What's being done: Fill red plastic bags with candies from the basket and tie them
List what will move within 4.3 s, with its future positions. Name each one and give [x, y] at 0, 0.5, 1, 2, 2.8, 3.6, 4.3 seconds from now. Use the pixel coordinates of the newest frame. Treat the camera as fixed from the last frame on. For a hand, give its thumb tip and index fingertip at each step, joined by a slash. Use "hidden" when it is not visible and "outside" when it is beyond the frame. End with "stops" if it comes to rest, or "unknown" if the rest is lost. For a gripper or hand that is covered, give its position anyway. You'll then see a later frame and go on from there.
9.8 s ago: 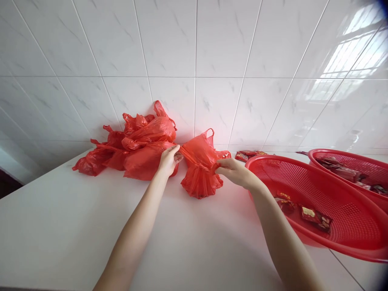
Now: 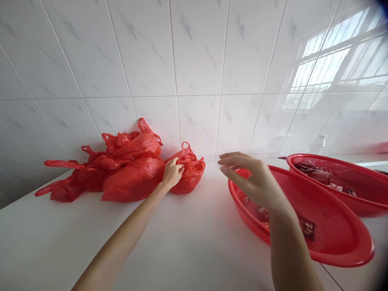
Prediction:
thin red plastic bag: hidden [195, 181] [197, 184] [199, 167] [185, 174] [186, 194] [186, 199]
left hand: [183, 169]/[185, 169] [190, 187]/[191, 186] [186, 190]/[192, 177] [174, 158]/[185, 154] [158, 163]/[160, 163] [171, 180]/[176, 184] [165, 204]/[179, 184]
right hand: [224, 169]/[218, 165] [199, 175]/[199, 171] [208, 172]/[206, 174] [219, 157]/[222, 159] [233, 164]/[230, 157] [200, 195]/[204, 200] [197, 205]/[202, 207]

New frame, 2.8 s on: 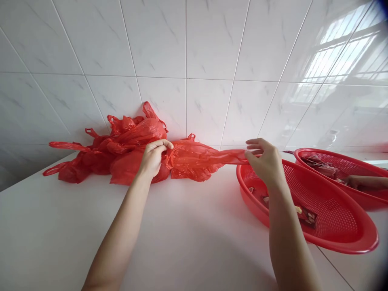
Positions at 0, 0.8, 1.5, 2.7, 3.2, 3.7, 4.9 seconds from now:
thin red plastic bag: [197, 161] [196, 180] [193, 185] hidden [205, 193] stops
handful of wrapped candies: [303, 214] [303, 214] [303, 214] [303, 214] hidden hidden [265, 181]
left hand: [169, 148]/[171, 148] [180, 166]/[186, 170] [173, 189]/[185, 171] unknown
right hand: [247, 153]/[244, 146] [208, 182]/[211, 187] [204, 192]/[209, 194] [215, 181]/[214, 168] unknown

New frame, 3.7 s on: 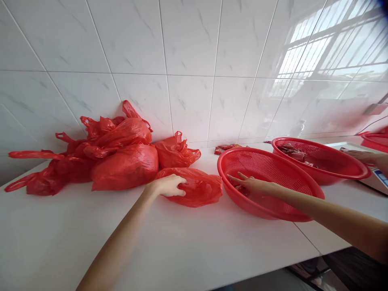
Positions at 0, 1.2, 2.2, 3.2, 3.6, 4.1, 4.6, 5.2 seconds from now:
handful of wrapped candies: hidden [246, 171] [187, 186] [183, 186] [181, 189] stops
red and gold candy packet: hidden hidden hidden hidden [181, 170] [184, 162] [184, 156] [183, 158]
left hand: [185, 194]/[187, 184] [182, 190]/[185, 181] [170, 187]/[177, 174] [179, 190]/[182, 166] [185, 175]/[188, 164] [179, 161]/[182, 163] [183, 166]/[185, 154] [177, 153]/[182, 154]

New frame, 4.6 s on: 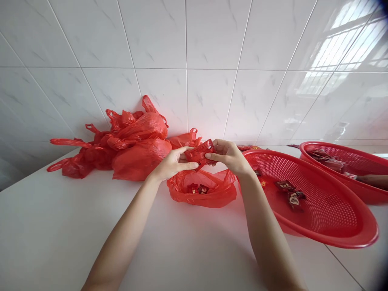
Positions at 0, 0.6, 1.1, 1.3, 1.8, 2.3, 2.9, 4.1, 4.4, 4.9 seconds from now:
handful of wrapped candies: [198, 189] [198, 189] [198, 189] [198, 189] [198, 189] [198, 189] [195, 186] [196, 180] [198, 179] [196, 183]
red and gold candy packet: [199, 154] [199, 156] [200, 165] [203, 167] [209, 181] hidden hidden hidden hidden hidden
left hand: [199, 164]/[201, 152] [193, 151]/[197, 152] [195, 164]/[195, 152] [195, 167]/[197, 158] [180, 189]/[187, 177] [186, 185]/[193, 176] [191, 197]/[192, 191] [191, 182]/[191, 180] [197, 179]/[196, 176] [186, 186]/[188, 174]
right hand: [206, 154]/[208, 152] [209, 160]/[210, 156] [206, 163]/[201, 154] [208, 163]/[203, 154] [206, 175]/[201, 171] [205, 184]/[195, 181] [207, 190]/[196, 184] [201, 187]/[197, 174] [205, 174]/[200, 173] [211, 168]/[208, 169]

